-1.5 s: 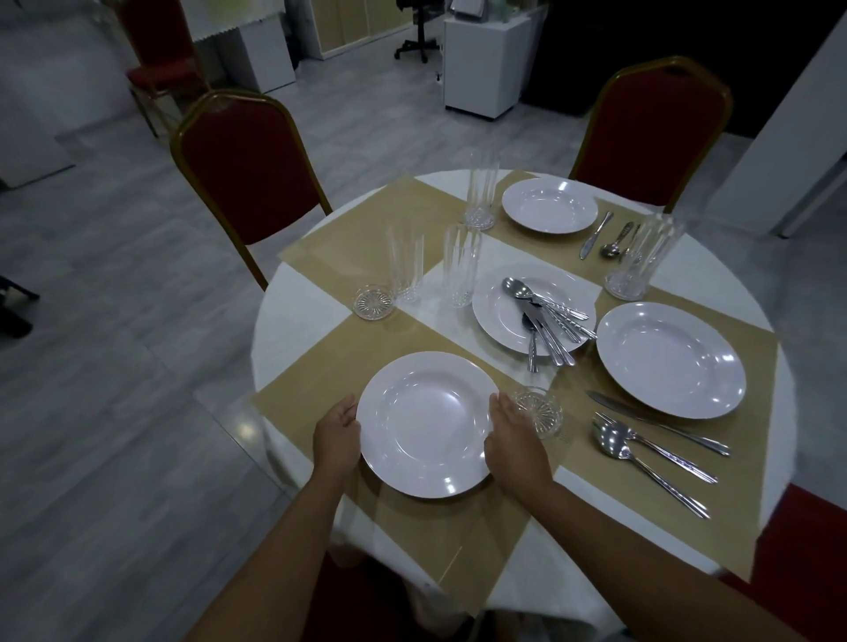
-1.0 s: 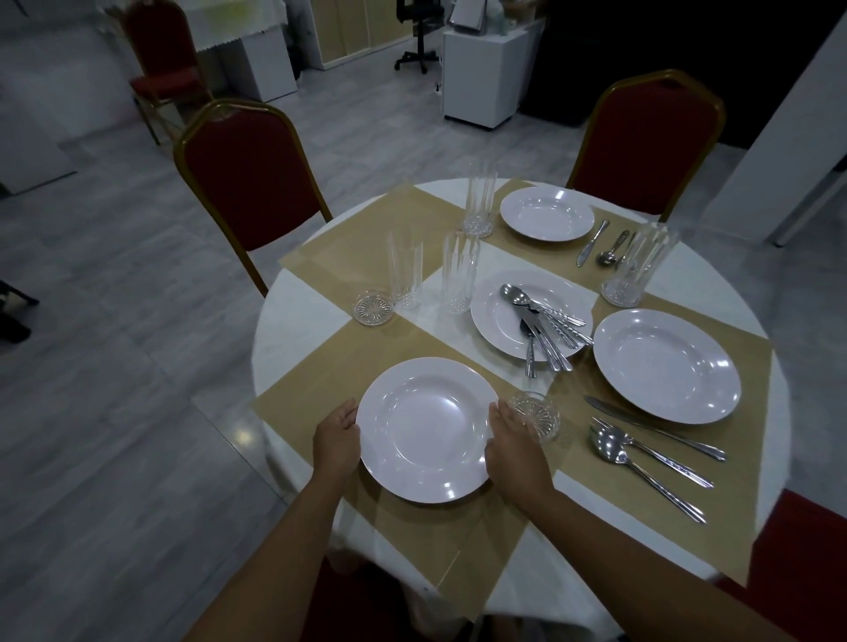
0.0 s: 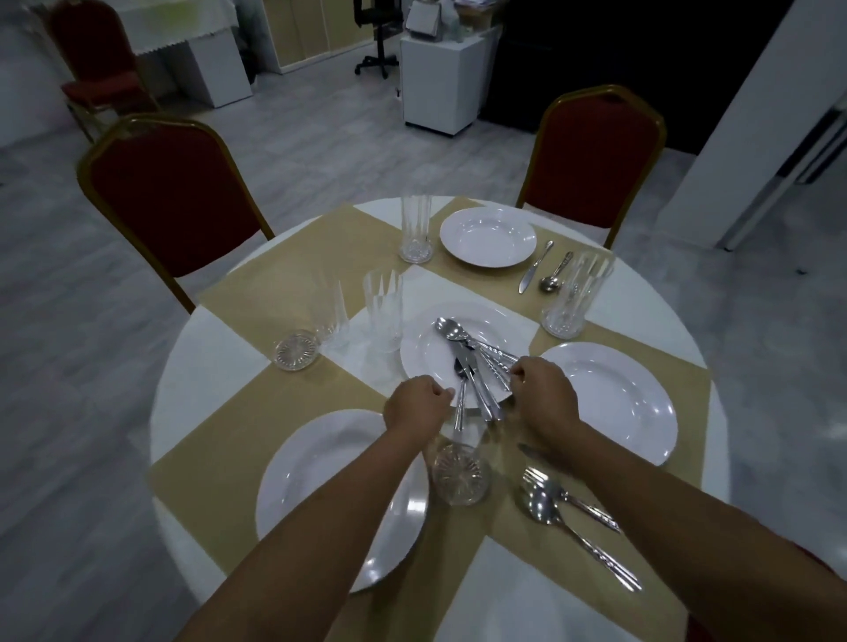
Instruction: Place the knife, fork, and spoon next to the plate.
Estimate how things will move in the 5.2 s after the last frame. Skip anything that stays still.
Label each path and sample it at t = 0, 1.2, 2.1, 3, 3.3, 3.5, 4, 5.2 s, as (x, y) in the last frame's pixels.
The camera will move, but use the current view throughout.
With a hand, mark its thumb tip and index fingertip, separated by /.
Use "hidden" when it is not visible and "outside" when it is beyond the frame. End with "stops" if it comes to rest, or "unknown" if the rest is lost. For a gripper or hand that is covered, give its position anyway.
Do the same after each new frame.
steel spoon: (461, 389) (461, 371) (465, 352) (447, 359) (431, 368) (426, 371) (406, 378) (219, 421)
steel fork: hidden hidden hidden (454, 386) (439, 396) (433, 399) (401, 409) (211, 446)
steel table knife: (472, 381) (472, 381) (472, 381) (472, 381) (472, 373) (476, 375) (474, 367) (261, 424)
left hand: (448, 386)/(441, 400) (457, 378)/(445, 382) (484, 365)/(454, 351) (455, 369)/(445, 367) (439, 378)/(434, 379) (434, 379)/(427, 379) (411, 389)/(405, 387) (215, 441)/(228, 428)
right hand: (522, 377)/(514, 381) (512, 347)/(502, 349) (511, 348)/(507, 346) (490, 363)/(488, 370) (464, 374)/(476, 366) (479, 372)/(479, 372) (471, 366)/(479, 373) (251, 434)/(234, 435)

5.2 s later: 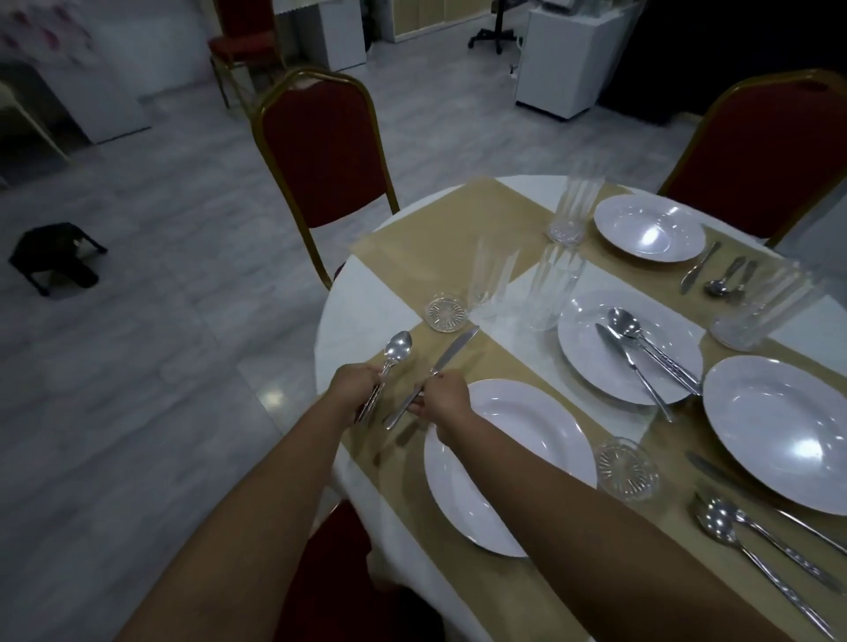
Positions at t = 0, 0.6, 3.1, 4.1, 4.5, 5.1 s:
steel spoon: (386, 367) (390, 364) (414, 384) (396, 373) (400, 377) (403, 378)
steel fork: (376, 388) (378, 382) hidden (409, 395) (411, 398) (413, 401)
steel table knife: (431, 377) (429, 390) (435, 412) stops
left hand: (381, 385)/(390, 375) (383, 377)/(390, 369) (395, 388)/(407, 381) (384, 375)/(392, 372) (387, 377)/(398, 373) (392, 383)/(402, 372)
right hand: (423, 385)/(408, 382) (421, 395)/(417, 392) (396, 448)/(422, 424) (414, 386)/(416, 387) unknown

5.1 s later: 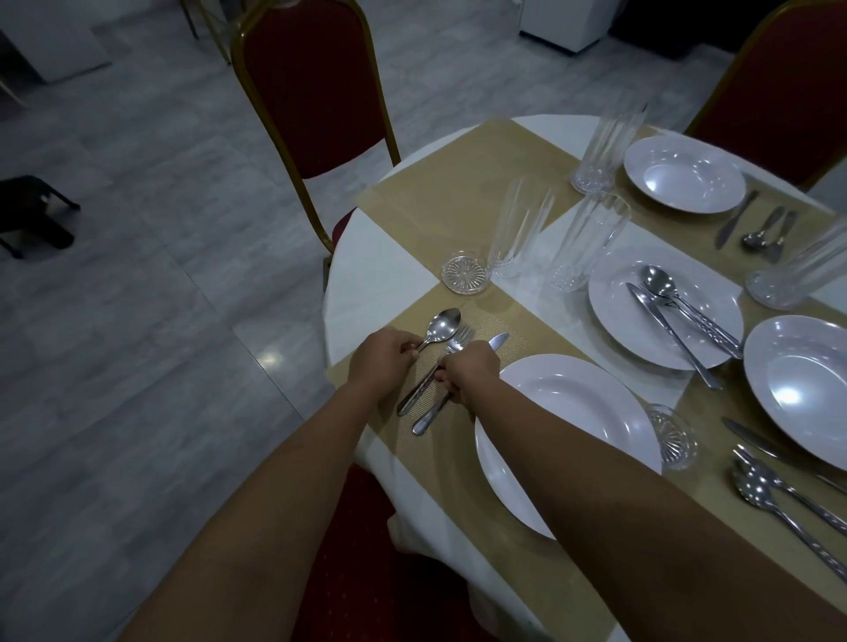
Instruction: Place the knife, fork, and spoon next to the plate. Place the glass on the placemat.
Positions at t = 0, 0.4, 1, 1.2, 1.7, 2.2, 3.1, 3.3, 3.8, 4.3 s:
tall clear glass: (588, 242) (588, 242) (588, 242) (588, 242) (588, 242) (604, 228) (723, 413) (715, 413) (703, 415) (700, 414)
left hand: (413, 351)/(424, 338) (412, 349)/(421, 337) (411, 352)/(414, 338) (428, 412)/(431, 390) (471, 460)/(457, 426) (474, 456)/(458, 416) (470, 468)/(448, 428) stops
right hand: (442, 362)/(440, 367) (436, 360)/(437, 363) (468, 349)/(464, 360) (529, 324)/(528, 325) (579, 240)/(634, 224) (588, 219)/(621, 203) (713, 420)/(757, 376) (703, 421)/(749, 379) (690, 422)/(737, 391) (676, 454)/(714, 424)

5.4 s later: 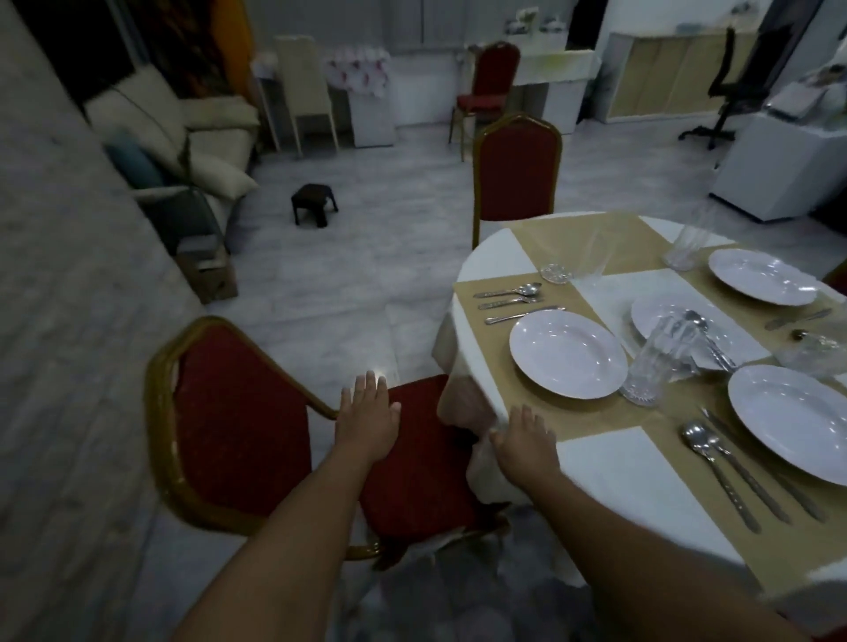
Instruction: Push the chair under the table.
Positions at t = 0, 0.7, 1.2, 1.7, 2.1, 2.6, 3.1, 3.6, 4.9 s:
left hand: (395, 400)/(378, 374) (49, 444)/(30, 414) outside outside (71, 315)/(67, 305) (155, 261)/(160, 252) (227, 230)/(236, 224) (293, 201)/(304, 198) (449, 198)/(465, 199)
right hand: (495, 426)/(518, 405) (178, 401)/(213, 361) outside/(38, 379) (51, 342)/(87, 320) (122, 318)/(153, 303) (194, 274)/(224, 269) (256, 248)/(281, 249) (312, 222)/(334, 225) (460, 227)/(475, 241)

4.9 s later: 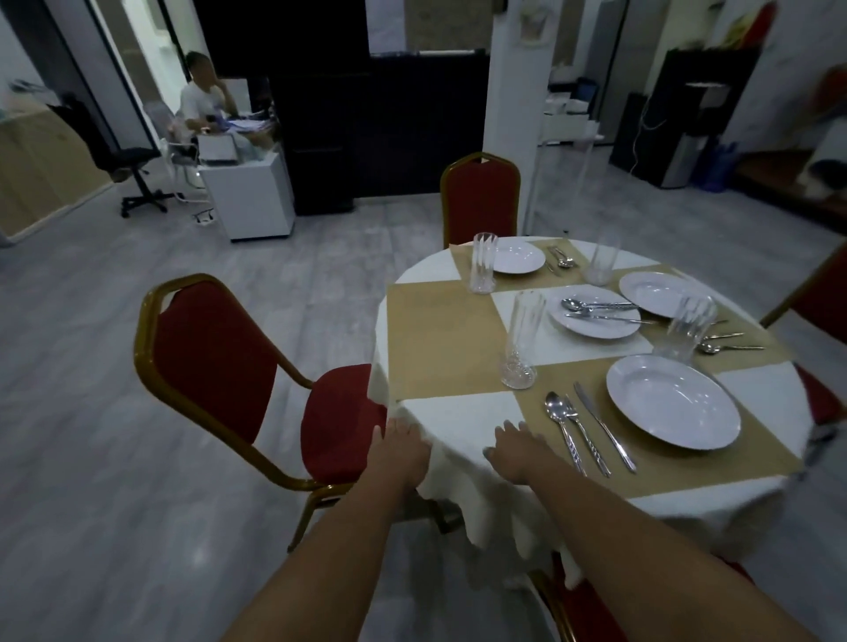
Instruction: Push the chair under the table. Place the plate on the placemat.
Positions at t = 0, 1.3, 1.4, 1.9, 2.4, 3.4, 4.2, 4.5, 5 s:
white plate: (593, 311) (593, 311) (593, 311) (593, 311) (592, 308) (576, 311) stops
left hand: (422, 445)/(417, 421) (464, 339)/(464, 331) (473, 334)/(473, 327) (518, 308)/(515, 302) (553, 305)/(548, 305) (540, 287)/(549, 281) (536, 290)/(539, 286) (537, 297)/(534, 291) (535, 300)/(535, 297)
right hand: (489, 446)/(500, 434) (517, 374)/(533, 381) (539, 372)/(550, 377) (604, 336)/(599, 341) (614, 336)/(617, 335) (625, 299)/(621, 302) (611, 331)/(610, 333) (598, 335)/(600, 339) (610, 330)/(606, 329)

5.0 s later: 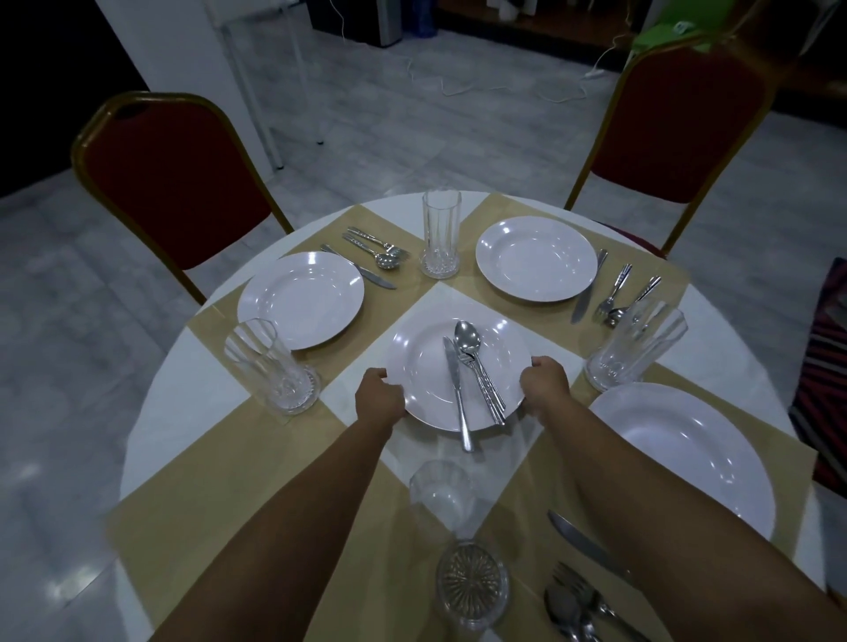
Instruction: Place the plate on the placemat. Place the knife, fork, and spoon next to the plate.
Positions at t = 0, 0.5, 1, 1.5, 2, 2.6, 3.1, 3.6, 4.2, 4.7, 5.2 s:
white plate: (459, 367) (448, 336) (387, 323) (218, 472) (261, 576) (315, 607) (320, 612) stops
steel spoon and fork pair: (478, 368) (478, 368) (478, 368) (478, 368) (478, 368) (478, 368) (478, 368) (359, 566) (345, 557) (292, 521) (281, 509)
steel table knife: (458, 393) (458, 393) (458, 393) (458, 393) (458, 393) (458, 393) (458, 393) (458, 393) (458, 393) outside outside
left hand: (402, 391)/(394, 378) (371, 356)/(388, 347) (274, 328)/(277, 298) (92, 442)/(110, 442) (168, 547)/(194, 520) (223, 574)/(250, 547) (236, 581)/(228, 546) outside outside (223, 607)/(215, 616) (209, 590)/(211, 592)
right hand: (528, 378)/(514, 369) (521, 365)/(506, 351) (481, 382)/(476, 348) (254, 585)/(287, 523) outside/(316, 626) outside outside outside outside (265, 624)/(285, 640) (275, 620)/(274, 625)

